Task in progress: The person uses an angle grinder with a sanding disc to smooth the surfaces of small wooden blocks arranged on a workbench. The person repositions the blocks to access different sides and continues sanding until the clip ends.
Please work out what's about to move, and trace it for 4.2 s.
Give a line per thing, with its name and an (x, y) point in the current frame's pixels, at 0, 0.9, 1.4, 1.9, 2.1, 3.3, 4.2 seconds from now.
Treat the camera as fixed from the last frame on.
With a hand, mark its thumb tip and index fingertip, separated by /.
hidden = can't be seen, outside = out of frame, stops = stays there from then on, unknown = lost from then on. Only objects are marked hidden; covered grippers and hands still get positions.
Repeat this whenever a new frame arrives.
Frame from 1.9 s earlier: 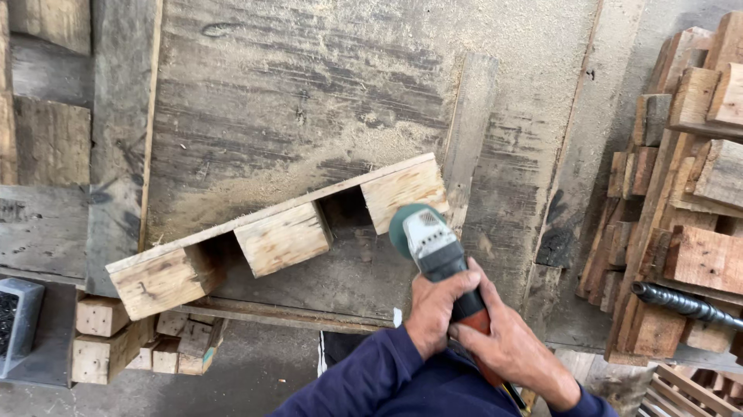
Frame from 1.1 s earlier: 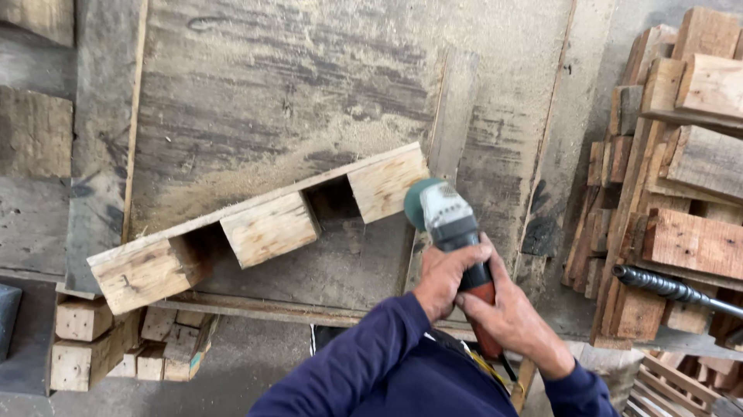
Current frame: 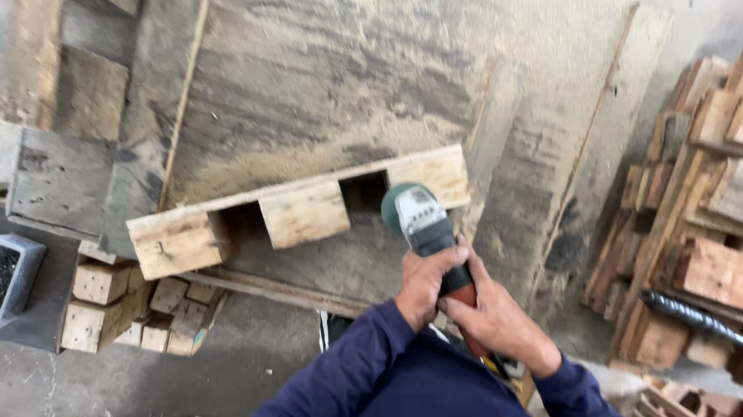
angle grinder with green sanding disc: (441, 253) (488, 272) (493, 266) (519, 293) (515, 301) (426, 320) (439, 318)
wooden plank with three attached blocks: (303, 211) (303, 211) (303, 211) (303, 211) (303, 211) (297, 145) (330, 202)
left hand: (457, 253)/(456, 249) (513, 274)/(509, 261) (513, 273)/(510, 269) (545, 316)/(537, 290) (540, 333)/(531, 299) (322, 163)/(298, 92) (346, 213)/(337, 158)
right hand: (447, 303)/(463, 245) (485, 316)/(515, 252) (489, 315)/(516, 265) (500, 333)/(537, 286) (492, 324)/(513, 292) (398, 331)/(420, 309) (416, 327)/(437, 308)

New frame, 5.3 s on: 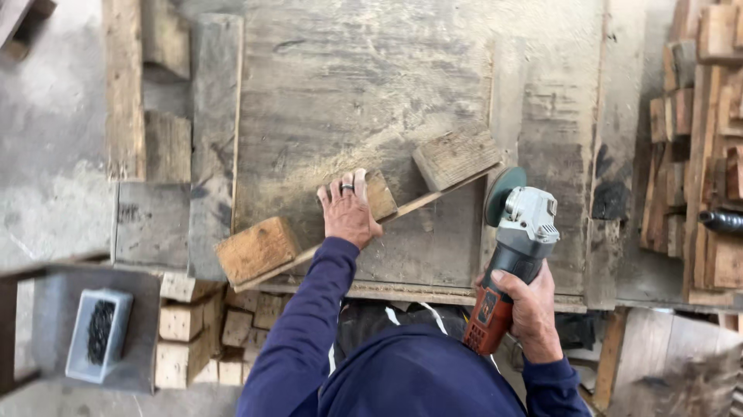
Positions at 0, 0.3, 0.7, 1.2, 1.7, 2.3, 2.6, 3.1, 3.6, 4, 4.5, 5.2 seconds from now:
angle grinder with green sanding disc: (512, 261) (512, 263) (470, 268) (387, 270) (342, 289) (317, 294) (307, 297) (297, 284) (291, 292) (287, 287) (261, 301) (248, 316)
wooden plank with three attached blocks: (361, 204) (353, 211) (345, 216) stops
left hand: (378, 223)/(356, 164) (386, 229)/(347, 165) (438, 406)/(422, 375) (368, 297)/(356, 277) (356, 294)/(359, 279) (324, 288)/(330, 279) (313, 290)/(319, 281) (307, 282)/(316, 277) (293, 285)/(303, 274) (294, 282)/(306, 274) (269, 300)/(283, 290) (258, 312)/(271, 301)
right hand: (497, 274)/(505, 248) (497, 283)/(503, 258) (461, 288)/(466, 259) (372, 288)/(386, 256) (353, 341)/(357, 265) (331, 345)/(332, 273) (314, 344)/(327, 276) (295, 332)/(315, 268) (299, 336)/(309, 269) (289, 335)/(307, 269) (260, 353)/(284, 283) (243, 364)/(267, 295)

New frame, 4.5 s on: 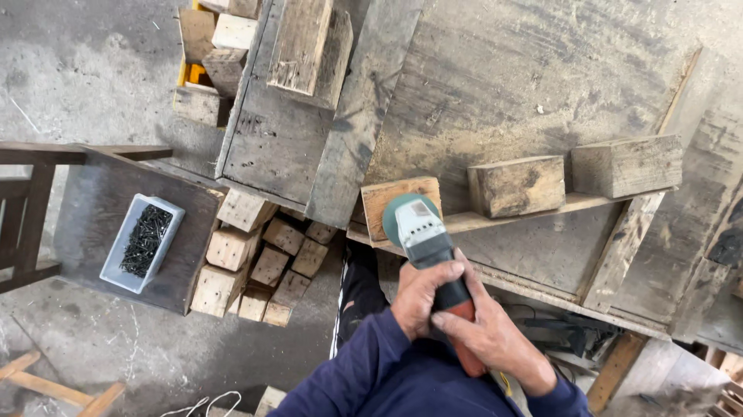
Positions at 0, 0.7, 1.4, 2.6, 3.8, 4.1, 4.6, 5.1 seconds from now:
angle grinder with green sanding disc: (434, 262) (414, 273) (415, 283) (456, 273) (450, 291) (465, 289) (457, 293) (427, 299)
left hand: (456, 265)/(459, 256) (436, 273)/(437, 263) (435, 282)/(436, 268) (477, 279)/(477, 268) (470, 299)/(468, 285) (486, 297)/(484, 282) (477, 301)/(475, 287) (448, 307)/(444, 289)
right hand: (437, 318)/(458, 249) (418, 326)/(436, 256) (423, 339)/(435, 262) (456, 329)/(479, 260) (454, 345)/(474, 276) (468, 341)/(486, 272) (463, 348)/(479, 278) (442, 354)/(445, 280)

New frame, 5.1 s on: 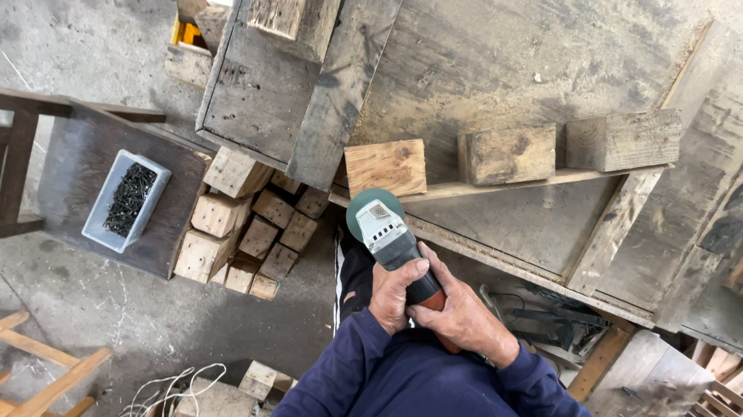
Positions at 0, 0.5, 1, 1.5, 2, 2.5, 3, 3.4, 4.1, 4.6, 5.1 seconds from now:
angle grinder with green sanding disc: (402, 257) (438, 255) (456, 256) (395, 254) (391, 256) (386, 255) (396, 255) (426, 250) (407, 227) (433, 231) (411, 256)
left hand: (421, 264)/(420, 250) (460, 263)/(459, 250) (479, 265)/(477, 252) (413, 258)/(414, 246) (411, 256)/(411, 243) (404, 256)/(405, 241) (416, 257)/(417, 245) (445, 257)/(446, 244) (422, 228)/(429, 222) (453, 237)/(452, 229) (431, 260)/(431, 246)
right hand: (412, 312)/(422, 241) (445, 306)/(458, 241) (451, 306)/(481, 244) (406, 308)/(414, 235) (403, 311)/(410, 240) (402, 308)/(408, 238) (407, 308)/(416, 233) (431, 303)/(451, 237) (414, 278)/(426, 210) (437, 284)/(457, 219) (424, 307)/(429, 234)

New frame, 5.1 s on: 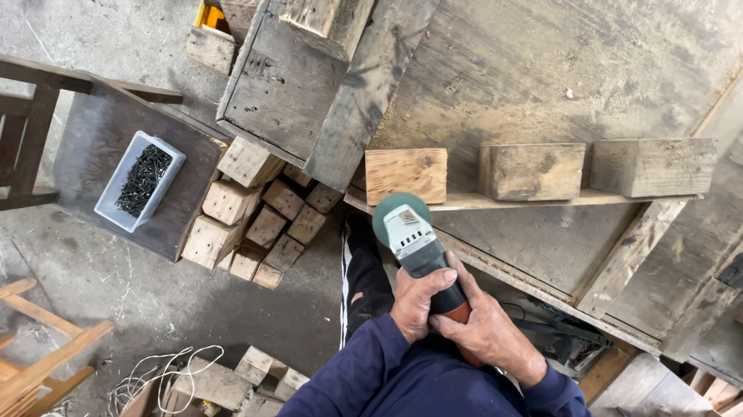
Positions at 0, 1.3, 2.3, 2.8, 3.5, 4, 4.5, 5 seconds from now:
angle grinder with green sanding disc: (427, 266) (456, 230) (415, 277) (463, 280) (484, 288) (394, 281) (425, 278) (513, 281)
left hand: (448, 274)/(448, 258) (478, 235)/(477, 229) (436, 283)/(436, 269) (487, 292)/(481, 276) (508, 301)/(502, 286) (416, 289)/(414, 272) (447, 291)/(445, 278) (538, 293)/(530, 281)
right hand: (435, 320)/(447, 246) (451, 281)/(482, 223) (433, 334)/(434, 255) (470, 336)/(480, 262) (485, 343)/(499, 269) (410, 339)/(413, 261) (432, 339)/(444, 264) (512, 334)/(529, 264)

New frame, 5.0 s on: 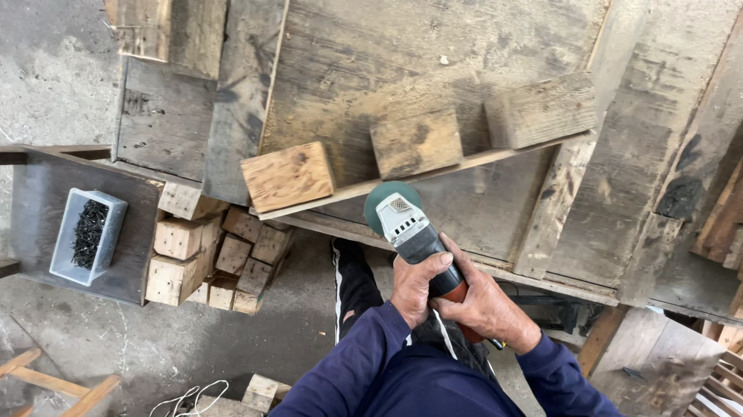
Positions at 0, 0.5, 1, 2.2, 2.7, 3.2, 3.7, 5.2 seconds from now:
angle grinder with green sanding disc: (425, 253) (486, 238) (523, 235) (578, 229) (613, 217) (642, 220) (496, 207) (464, 182)
left hand: (445, 259)/(444, 248) (509, 243)/(500, 231) (553, 241)/(542, 229) (611, 233)/(593, 221) (649, 224)/(631, 212) (680, 227)/(669, 220) (525, 209)/(520, 205) (484, 183)/(485, 180)
right hand: (435, 306)/(442, 232) (495, 291)/(501, 219) (530, 287)/(538, 218) (587, 280)/(586, 214) (618, 268)/(624, 208) (629, 265)/(656, 219) (488, 263)/(518, 211) (464, 226)/(492, 170)

